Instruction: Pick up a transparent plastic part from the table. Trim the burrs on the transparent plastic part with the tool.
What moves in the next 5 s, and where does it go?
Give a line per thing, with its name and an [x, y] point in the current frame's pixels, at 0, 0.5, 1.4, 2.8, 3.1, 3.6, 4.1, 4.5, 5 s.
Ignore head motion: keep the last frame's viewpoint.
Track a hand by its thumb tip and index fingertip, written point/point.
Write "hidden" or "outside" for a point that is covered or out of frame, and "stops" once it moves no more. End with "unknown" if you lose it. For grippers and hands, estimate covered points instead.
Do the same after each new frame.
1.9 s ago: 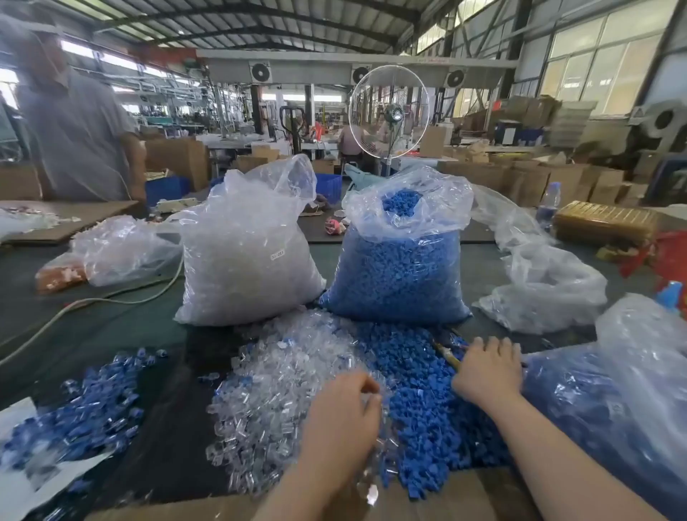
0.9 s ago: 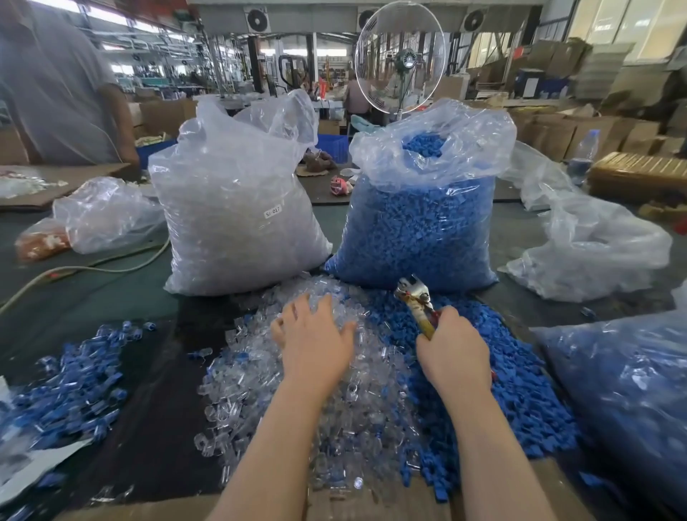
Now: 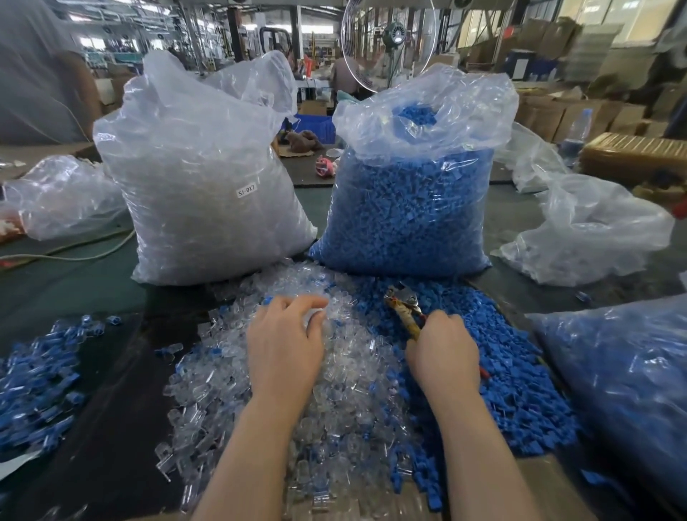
pliers with taped yellow handle: [410, 321] [407, 318] [391, 292] [392, 284] [397, 280] [391, 282] stops
transparent plastic part: hidden [306, 306] [329, 305] [347, 305] [345, 302] [348, 300] [350, 297] [355, 299] [357, 297]
left hand: [318, 309]/[324, 296] [318, 302]/[313, 303] [336, 306]/[335, 289] [355, 308]/[348, 288] [356, 308]/[341, 294] [354, 307]/[346, 299] [355, 303]/[349, 299] [358, 303]/[354, 298] [361, 302]/[359, 293]
right hand: [417, 335]/[429, 329] [415, 333]/[426, 332] [377, 309]/[393, 301] [369, 300]/[369, 299] [365, 298]/[372, 300] [364, 298]/[370, 303] [365, 300]/[373, 305] [365, 299]/[373, 303] [367, 297]/[368, 299]

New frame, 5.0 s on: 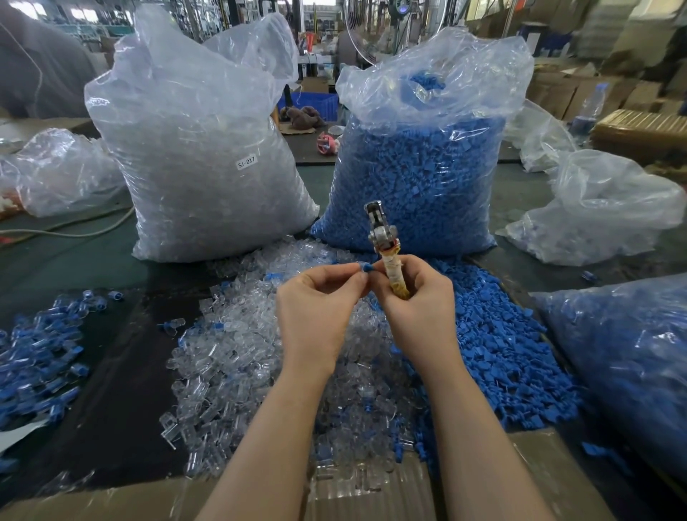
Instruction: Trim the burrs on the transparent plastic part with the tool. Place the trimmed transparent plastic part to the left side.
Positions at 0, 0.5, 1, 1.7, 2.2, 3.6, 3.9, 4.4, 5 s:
pliers with taped yellow handle: [391, 259] [390, 260] [388, 287] [383, 288] [397, 286] [414, 302] [415, 292] [394, 259] [380, 263]
transparent plastic part: [361, 269] [353, 268] [346, 263] [345, 261] [167, 285] [99, 328] stops
small blue plastic insert: [366, 266] [356, 265] [347, 259] [345, 257] [166, 283] [99, 332] stops
transparent plastic part: hidden hidden hidden hidden hidden [291, 289] [329, 281] [343, 275] [359, 284]
left hand: [365, 276]/[362, 267] [353, 271]/[352, 265] [341, 264]/[341, 260] [339, 264]/[341, 261] [177, 284]/[175, 279] [295, 290]/[293, 279] [341, 287]/[330, 274] [353, 287]/[342, 266] [360, 286]/[363, 272]
right hand: [370, 272]/[372, 273] [376, 280]/[371, 275] [383, 310]/[376, 301] [391, 317]/[376, 311] [404, 306]/[405, 305] [422, 321]/[433, 319] [423, 307]/[438, 305] [376, 283]/[376, 271] [370, 288]/[376, 272]

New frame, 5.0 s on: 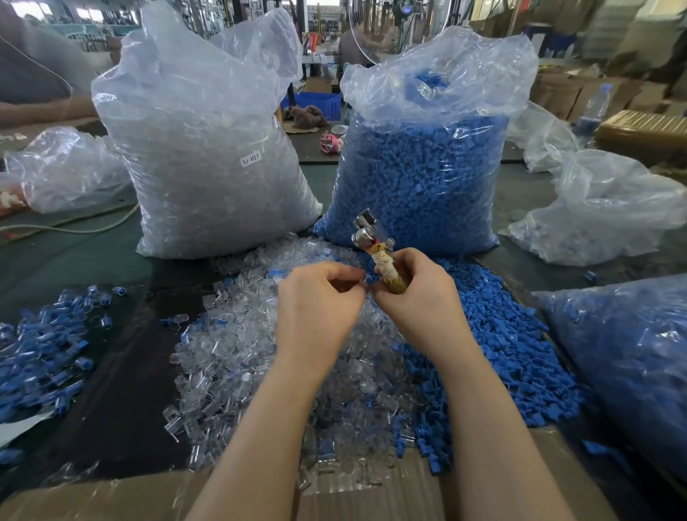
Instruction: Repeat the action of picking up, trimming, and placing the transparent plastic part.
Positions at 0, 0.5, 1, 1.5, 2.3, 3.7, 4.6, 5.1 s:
pliers with taped yellow handle: [382, 259] [387, 251] [394, 264] [385, 283] [381, 286] [423, 302] stops
transparent plastic part: [361, 279] [361, 279] [350, 270] [348, 262] [347, 262] [140, 335] stops
small blue plastic insert: [368, 279] [367, 277] [351, 264] [348, 258] [347, 259] [139, 341] stops
transparent plastic part: hidden hidden hidden hidden hidden [271, 293] [335, 274] [349, 275]
left hand: [362, 281]/[365, 267] [363, 282]/[366, 270] [349, 269]/[345, 265] [345, 262]/[343, 259] [341, 263]/[341, 259] [267, 302]/[275, 295] [334, 281]/[336, 268] [351, 280]/[347, 271]
right hand: [372, 284]/[378, 268] [371, 277]/[379, 266] [384, 291]/[384, 284] [377, 313]/[372, 304] [379, 313]/[373, 311] [431, 326]/[441, 325] [427, 322]/[436, 315] [433, 325]/[440, 330]

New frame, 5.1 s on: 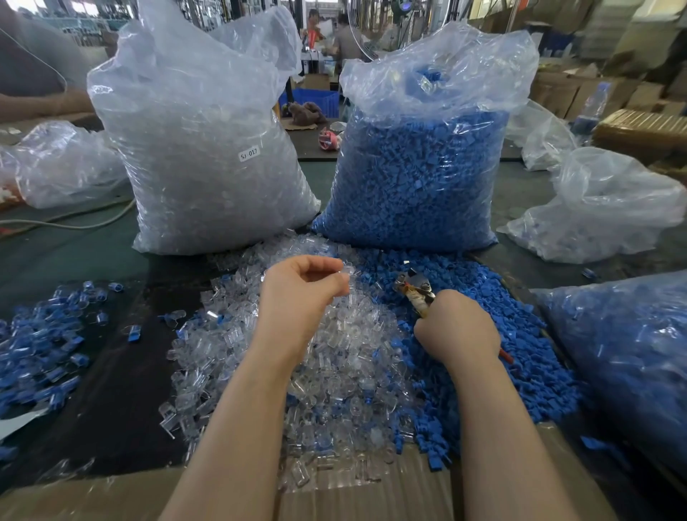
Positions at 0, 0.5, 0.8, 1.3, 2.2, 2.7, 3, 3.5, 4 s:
pliers with taped yellow handle: [418, 300] [418, 297] [414, 265] [391, 251] [400, 242] [394, 245] [387, 246] [389, 278] [389, 282]
transparent plastic part: [346, 271] [349, 271] [357, 271] [360, 269] [365, 264] [364, 260] [359, 259] [354, 253] [355, 254]
small blue plastic insert: hidden hidden hidden [365, 266] [369, 258] [369, 255] [362, 256] [354, 249] [355, 250]
left hand: [348, 276]/[344, 267] [348, 276]/[343, 268] [356, 277]/[353, 269] [363, 269]/[358, 267] [368, 268]/[361, 263] [369, 263]/[365, 258] [364, 261]/[361, 256] [351, 257]/[352, 252] [352, 258]/[352, 254]
right hand: [430, 321]/[437, 327] [427, 318]/[437, 322] [408, 287]/[402, 287] [370, 269]/[372, 268] [379, 257]/[380, 261] [375, 258]/[380, 262] [373, 266]/[370, 266] [374, 307]/[374, 296] [390, 310]/[378, 304]

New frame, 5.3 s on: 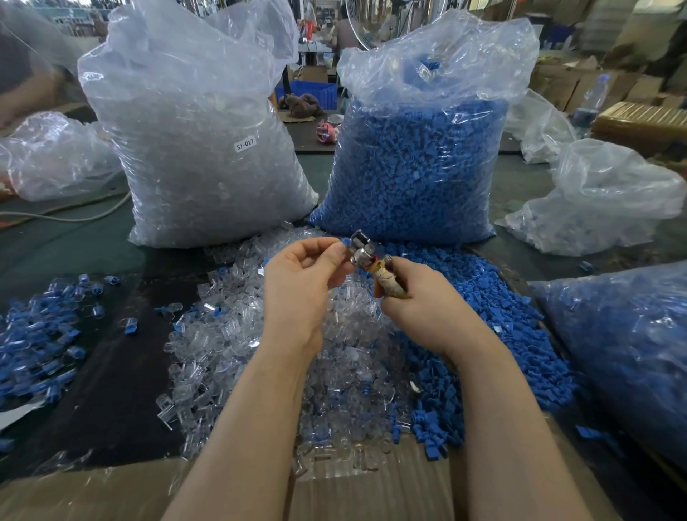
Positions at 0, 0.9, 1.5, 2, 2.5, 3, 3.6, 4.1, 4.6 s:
pliers with taped yellow handle: [384, 275] [384, 273] [363, 275] [423, 279] [419, 283] [416, 282] [399, 234] [368, 235] [368, 236]
transparent plastic part: [348, 246] [153, 298] stops
small blue plastic insert: [347, 242] [149, 302] stops
transparent plastic part: hidden hidden hidden hidden [329, 267] [334, 257] [358, 268] stops
small blue plastic insert: hidden hidden hidden hidden hidden hidden [379, 265] [362, 262] [365, 262]
left hand: [341, 249]/[341, 244] [209, 236]/[216, 239] [357, 248]/[355, 261] [321, 287]/[302, 273] [327, 263]/[334, 262] [338, 245]/[344, 258] [370, 272]/[361, 263] [354, 259]/[343, 261] [359, 257]/[348, 260]
right hand: [384, 299]/[379, 295] [388, 293]/[395, 289] [376, 295]/[368, 254] [437, 308]/[447, 302] [431, 311]/[437, 311] [430, 305]/[433, 304] [371, 273]/[384, 270] [358, 269]/[356, 272] [356, 271]/[353, 264]

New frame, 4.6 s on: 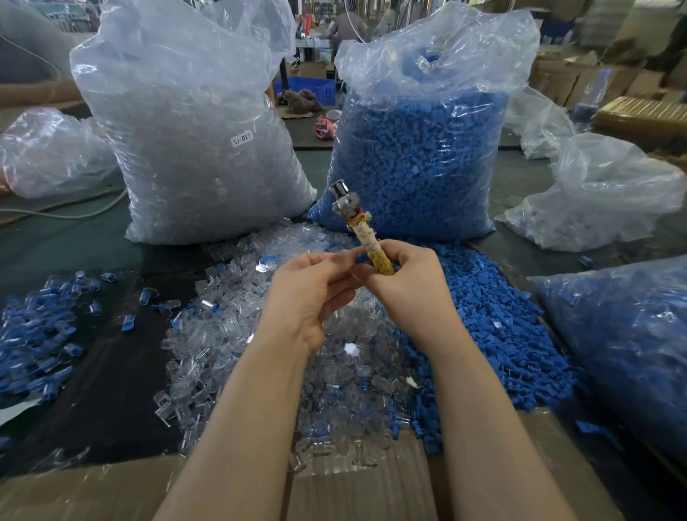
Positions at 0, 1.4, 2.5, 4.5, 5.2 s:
pliers with taped yellow handle: [365, 231] [382, 222] [380, 262] [423, 278] [411, 283]
transparent plastic part: [355, 260] [356, 247] [336, 236] hidden [140, 320]
small blue plastic insert: [362, 257] [361, 244] [337, 231] hidden [131, 320]
left hand: [356, 252]/[345, 255] [357, 251]/[356, 243] [330, 235]/[332, 233] [163, 267]/[151, 255] [292, 282]/[291, 276]
right hand: [353, 265]/[350, 259] [368, 248]/[368, 249] [375, 302]/[374, 290] [434, 301]/[443, 305] [423, 308]/[434, 310]

